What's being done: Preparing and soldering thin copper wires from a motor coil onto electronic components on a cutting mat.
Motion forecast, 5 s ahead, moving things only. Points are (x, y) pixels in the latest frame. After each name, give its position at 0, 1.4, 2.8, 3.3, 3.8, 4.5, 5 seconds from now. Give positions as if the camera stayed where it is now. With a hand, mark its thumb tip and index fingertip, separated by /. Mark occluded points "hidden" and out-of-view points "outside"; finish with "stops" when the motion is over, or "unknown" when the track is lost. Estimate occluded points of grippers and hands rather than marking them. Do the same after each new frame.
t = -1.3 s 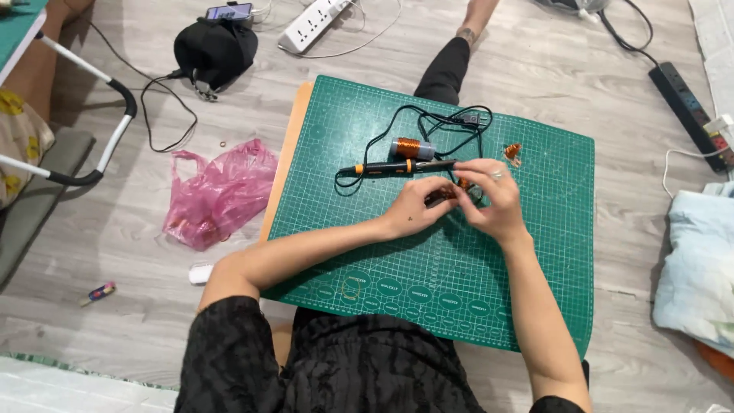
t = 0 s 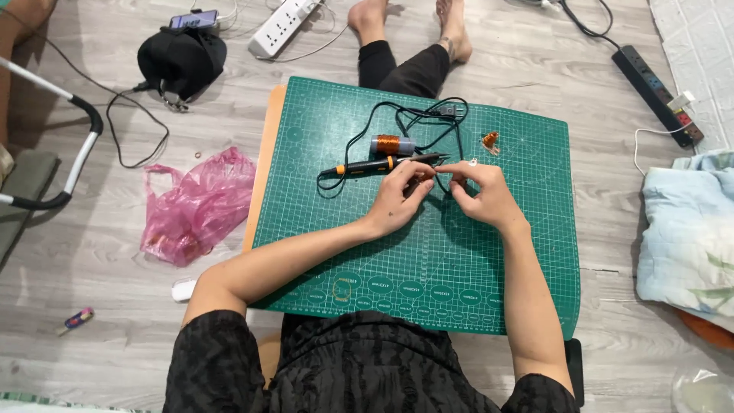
metal motor armature with copper windings: (413, 184) (424, 187) (415, 190) (412, 189) (412, 190) (370, 147) (326, 100)
small oval coil of thin copper wire: hidden (447, 185) (471, 168) (485, 186) (524, 175) (595, 187) (593, 193)
left hand: (431, 181)/(435, 173) (433, 187)/(443, 176) (433, 187)/(441, 177) (433, 188)/(438, 179) (430, 189)/(435, 182) (430, 200)/(433, 197) (350, 86)/(349, 88)
right hand: (453, 182)/(439, 172) (451, 174)/(451, 177) (489, 148)/(485, 134) (491, 149)/(490, 138) (562, 139)/(569, 133) (671, 178)/(669, 175) (663, 183)/(665, 179)

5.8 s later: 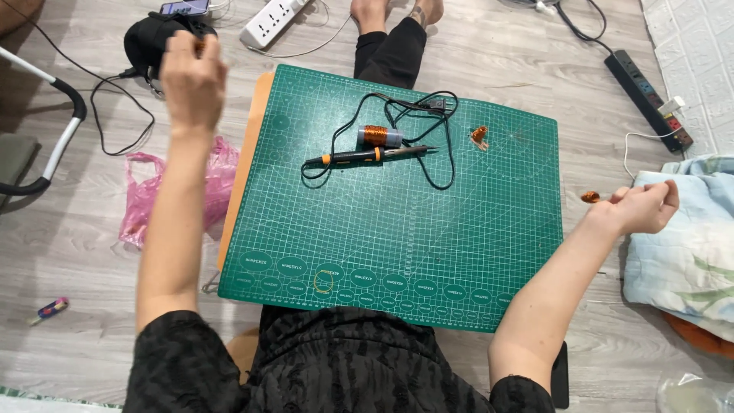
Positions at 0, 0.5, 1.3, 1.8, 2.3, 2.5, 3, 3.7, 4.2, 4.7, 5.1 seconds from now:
metal motor armature with copper windings: (198, 46) hidden hidden (401, 260) (401, 260) (401, 260) (389, 286) (373, 175) stops
small oval coil of thin copper wire: (591, 197) (569, 193) (524, 183) (482, 189) (532, 183) hidden hidden hidden (517, 173) stops
left hand: (214, 54)/(214, 41) (178, 61)/(186, 55) (387, 185)/(390, 177) (452, 133)/(478, 118) (453, 184)/(452, 177) (436, 217)/(433, 207) (427, 255)/(430, 243) (426, 172)/(419, 170) (421, 163)/(425, 162) (422, 165)/(427, 157) (431, 178)/(431, 171)
right hand: (658, 189)/(674, 179) (646, 174)/(659, 164) (547, 149)/(541, 153) (535, 158)/(537, 164) (560, 147)/(551, 144) (539, 150)/(526, 139) (535, 147)/(526, 137) (482, 157)/(465, 159) (431, 163)/(424, 157) (432, 165)/(428, 159) (437, 170)/(432, 164)

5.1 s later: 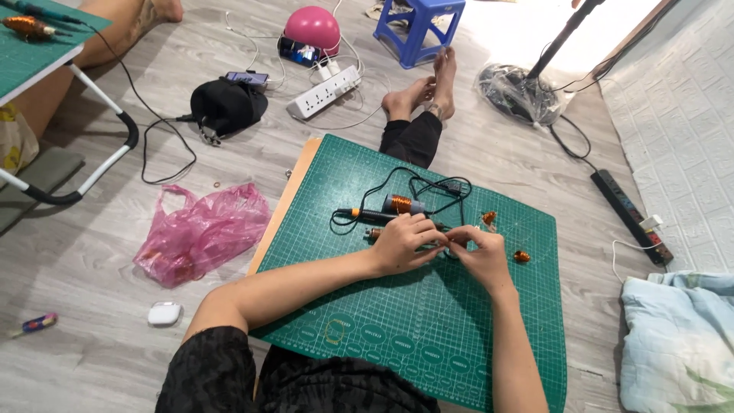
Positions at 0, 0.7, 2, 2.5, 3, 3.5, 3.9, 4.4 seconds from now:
left hand: (443, 247)/(444, 241) (440, 243)/(435, 238) (428, 227)/(437, 224) (433, 231)/(435, 230) (430, 228)/(432, 228) (433, 234)/(433, 233) (435, 239)/(433, 237) (432, 239)/(428, 239)
right hand: (447, 242)/(445, 236) (447, 245)/(447, 238) (450, 231)/(446, 233) (461, 231)/(450, 227) (467, 232)/(454, 225) (466, 235)/(453, 231) (453, 235)/(449, 235) (453, 235)/(452, 234)

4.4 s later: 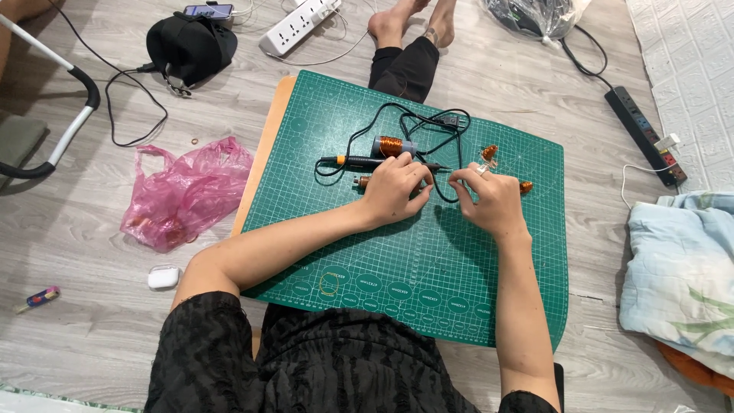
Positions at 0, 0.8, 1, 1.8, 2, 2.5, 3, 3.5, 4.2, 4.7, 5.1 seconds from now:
left hand: (430, 185)/(426, 184) (430, 172)/(432, 166) (430, 171)/(429, 167) (436, 181)/(433, 176) (436, 181)/(432, 175) (435, 178)/(432, 173) (435, 178)/(426, 174) (433, 179)/(431, 178) (429, 177)/(432, 175) (431, 177)/(434, 182) (431, 180)/(433, 185)
right hand: (454, 179)/(453, 178) (463, 171)/(465, 176) (458, 174)/(459, 178) (445, 177)/(444, 183) (447, 178)/(444, 183) (450, 176)/(447, 181) (449, 180)/(443, 183) (446, 185)/(441, 187) (448, 180)/(448, 183) (442, 183)/(440, 183) (443, 187)/(440, 186)

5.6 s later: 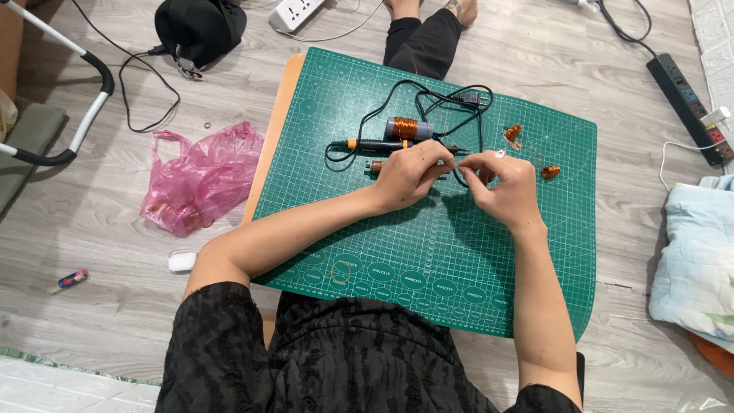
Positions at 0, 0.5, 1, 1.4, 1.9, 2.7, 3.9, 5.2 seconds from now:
right hand: (466, 167)/(461, 165) (464, 170)/(460, 163) (460, 176)/(457, 168) (458, 179)/(454, 173) (461, 183)/(453, 179) (463, 177)/(454, 173) (465, 163)/(457, 166) (459, 170)/(454, 166)

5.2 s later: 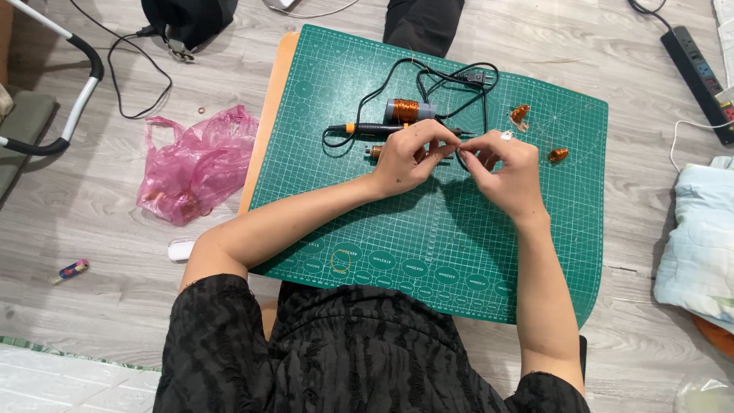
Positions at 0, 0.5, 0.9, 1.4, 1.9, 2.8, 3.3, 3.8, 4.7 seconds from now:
left hand: (451, 142)/(460, 142) (452, 140)/(459, 137) (451, 139)/(457, 138) (451, 143)/(446, 142) (441, 128)/(457, 121) (455, 159)/(460, 107) (455, 148)/(463, 145) (450, 135)/(460, 132) (455, 146)/(472, 135)
right hand: (464, 151)/(460, 148) (466, 150)/(462, 149) (465, 150)/(461, 147) (473, 145)/(470, 142) (479, 146)/(476, 141) (478, 147)/(476, 149) (472, 150)/(468, 154) (466, 151)/(461, 159) (475, 153)/(472, 154)

